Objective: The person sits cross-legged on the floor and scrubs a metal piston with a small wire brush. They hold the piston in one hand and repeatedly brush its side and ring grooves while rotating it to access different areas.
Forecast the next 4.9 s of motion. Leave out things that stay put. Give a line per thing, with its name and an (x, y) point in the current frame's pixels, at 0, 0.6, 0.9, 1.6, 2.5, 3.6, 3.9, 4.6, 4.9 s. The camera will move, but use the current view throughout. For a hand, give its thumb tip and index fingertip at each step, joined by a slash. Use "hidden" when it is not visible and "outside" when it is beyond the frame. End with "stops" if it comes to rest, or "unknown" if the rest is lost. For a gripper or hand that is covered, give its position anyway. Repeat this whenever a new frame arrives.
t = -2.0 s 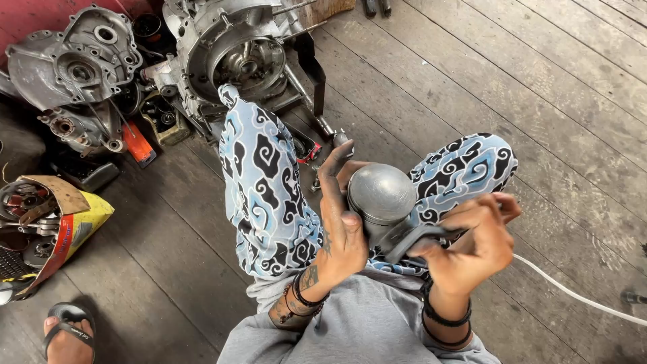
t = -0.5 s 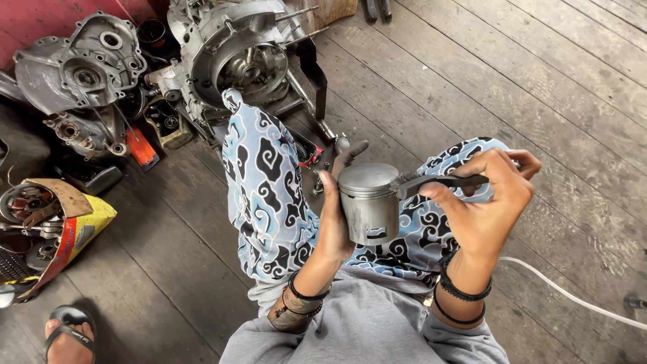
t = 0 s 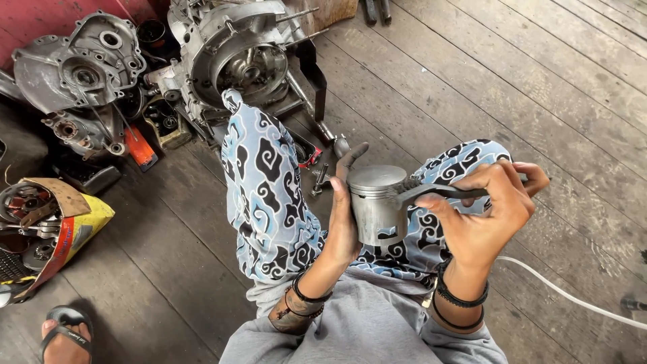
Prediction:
silver metal piston: (379, 204) (369, 207) (373, 213) (365, 223) (369, 214) (371, 218) (370, 219) (367, 224) (366, 229)
black-handled wire brush: (457, 192) (452, 197) (463, 198) (487, 173) (486, 207) (484, 205) (470, 219) (455, 235) (452, 236)
left hand: (332, 180)/(365, 147) (319, 190)/(353, 147) (324, 177)/(375, 151) (318, 200)/(394, 184) (344, 204)/(389, 163) (306, 203)/(350, 140) (307, 193)/(348, 138) (314, 181)/(388, 141) (316, 180)/(402, 151)
right hand: (415, 209)/(461, 195) (415, 216)/(453, 196) (428, 219)/(466, 197) (490, 183)/(501, 182) (503, 212)/(493, 198) (492, 209)/(475, 204) (475, 227)/(458, 219) (455, 243)/(438, 233) (458, 244)/(439, 236)

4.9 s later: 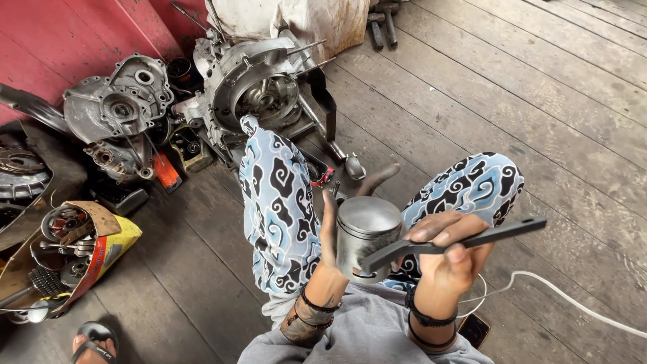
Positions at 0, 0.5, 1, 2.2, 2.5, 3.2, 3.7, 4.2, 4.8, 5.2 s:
silver metal piston: (368, 238) (366, 238) (377, 231) (387, 219) (390, 213) (382, 225) (368, 219) stops
black-handled wire brush: (453, 244) (477, 226) (476, 228) (474, 225) (472, 225) (477, 225) (454, 234) (457, 229) (459, 228) (462, 225)
left hand: (319, 193)/(400, 165) (314, 203)/(385, 165) (325, 211)/(378, 166) (353, 212)/(360, 163) (364, 212)/(358, 165) (344, 203)/(359, 160) (325, 203)/(350, 160) (322, 199)/(352, 158) (326, 199)/(348, 160) (333, 198)/(349, 160)
right hand: (458, 252)/(441, 245) (481, 233)/(466, 228) (481, 232)/(467, 227) (468, 226)/(457, 221) (468, 223)/(458, 218) (475, 228)/(464, 223) (450, 238)/(437, 236) (456, 233)/(441, 230) (457, 231)/(441, 229) (459, 226)/(445, 226)

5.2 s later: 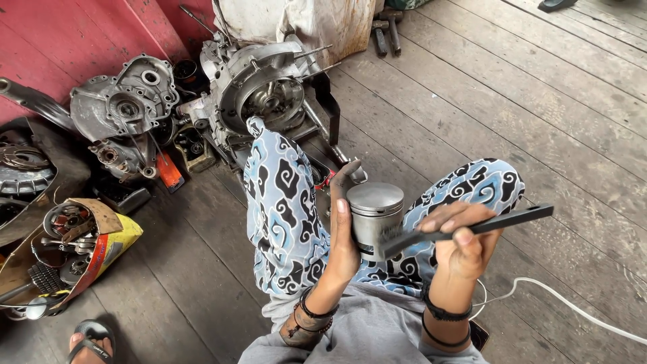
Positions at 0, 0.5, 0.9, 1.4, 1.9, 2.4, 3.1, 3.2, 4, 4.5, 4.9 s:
silver metal piston: (375, 220) (371, 219) (374, 217) (384, 223) (382, 227) (384, 229) (380, 227) (387, 226) (388, 230) stops
black-handled wire brush: (465, 231) (460, 241) (465, 236) (468, 235) (491, 225) (494, 236) (486, 231) (483, 240) (479, 246) (485, 239) (494, 232)
left hand: (340, 200)/(356, 164) (336, 198)/(351, 161) (341, 202)/(349, 164) (357, 220)/(395, 174) (338, 205)/(375, 166) (335, 208)/(372, 165) (336, 206)/(366, 166) (344, 206)/(371, 166) (360, 220)/(375, 164) (350, 224)/(357, 158) (344, 215)/(364, 157)
right hand: (462, 232)/(448, 231) (453, 244)/(441, 243) (460, 240)/(448, 239) (464, 239)/(447, 235) (494, 229)/(479, 224) (496, 237)/(478, 232) (489, 232)/(475, 228) (481, 241)/(465, 236) (469, 246)/(454, 240) (478, 240)/(462, 235) (494, 233)/(478, 229)

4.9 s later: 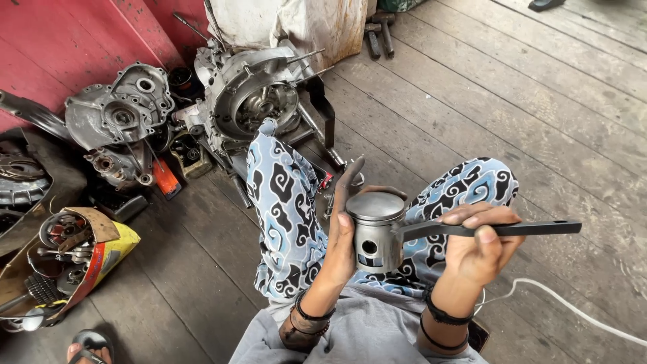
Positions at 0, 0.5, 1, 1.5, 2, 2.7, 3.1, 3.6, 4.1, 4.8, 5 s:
black-handled wire brush: (487, 230) (468, 243) (463, 242) (470, 231) (468, 238) (453, 245) (452, 245) (454, 240) (467, 238) (467, 222) (459, 203)
left hand: (337, 217)/(357, 158) (336, 212)/(367, 182) (342, 214)/(370, 187) (341, 208)/(374, 186) (359, 215)/(373, 187) (352, 218)/(394, 193) (347, 227)/(385, 187) (348, 222)/(390, 191) (347, 228)/(382, 189) (353, 218)/(385, 186) (358, 203)/(383, 185)
right hand: (487, 231)/(472, 227) (460, 243)/(446, 242) (453, 243)/(442, 243) (465, 235)/(451, 231) (466, 243)/(448, 240) (447, 246)/(434, 243) (449, 247)/(434, 245) (450, 244)/(434, 243) (463, 239)/(447, 238) (469, 221)/(461, 219) (470, 199)/(457, 197)

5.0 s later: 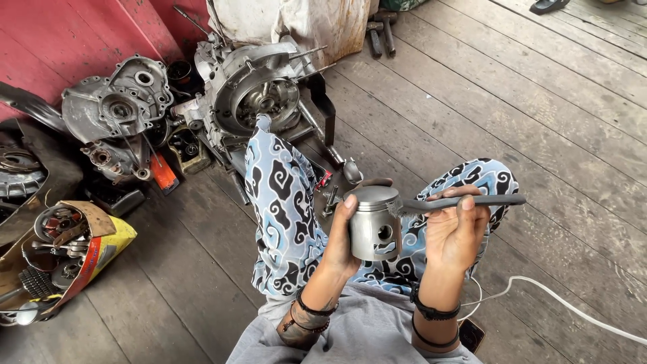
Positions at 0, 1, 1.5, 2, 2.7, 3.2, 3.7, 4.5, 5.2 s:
silver metal piston: (374, 222) (373, 221) (372, 227) (366, 228) (361, 217) (356, 213) (359, 217) (357, 222) (346, 226)
black-handled wire brush: (460, 202) (457, 230) (463, 226) (462, 226) (451, 238) (457, 245) (461, 244) (470, 241) (461, 246)
left hand: (359, 201)/(385, 183) (352, 196)/(379, 178) (352, 201)/(383, 183) (342, 201)/(383, 186) (335, 197)/(362, 173) (338, 204)/(353, 172) (332, 202)/(354, 172) (336, 223)/(355, 179) (344, 251)/(341, 192)
right hand: (471, 198)/(458, 196) (449, 231)/(441, 230) (462, 230)/(449, 224) (465, 228)/(449, 227) (448, 242)/(433, 241) (443, 247)/(434, 244) (450, 245)/(438, 244) (466, 243)/(453, 242) (455, 251)/(441, 250)

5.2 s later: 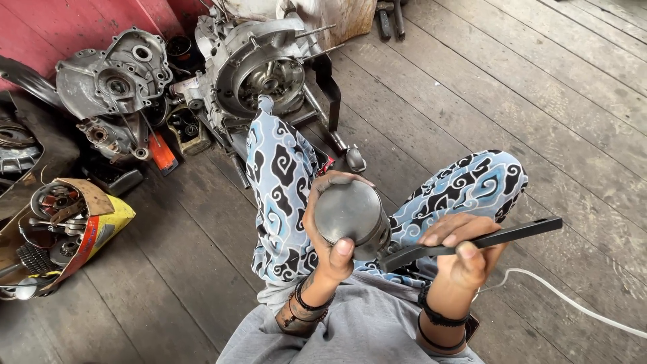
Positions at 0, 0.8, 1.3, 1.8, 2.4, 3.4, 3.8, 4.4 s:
silver metal piston: (354, 218) (361, 223) (377, 230) (375, 226) (380, 226) (374, 226) stops
black-handled wire brush: (470, 243) (467, 232) (460, 225) (461, 238) (466, 233) (470, 241) (476, 244) (470, 237)
left hand: (352, 245)/(349, 183) (325, 221)/(362, 167) (350, 202)/(388, 166) (346, 198)/(382, 160) (355, 192)/(389, 163) (341, 199)/(382, 161) (340, 203)/(378, 163) (341, 207)/(376, 163)
right hand: (463, 248)/(449, 246) (476, 236)/(459, 232) (474, 226)/(458, 222) (466, 241)/(449, 240) (475, 235)/(457, 232) (472, 243)/(454, 243) (478, 249)/(462, 245) (476, 240)/(459, 237)

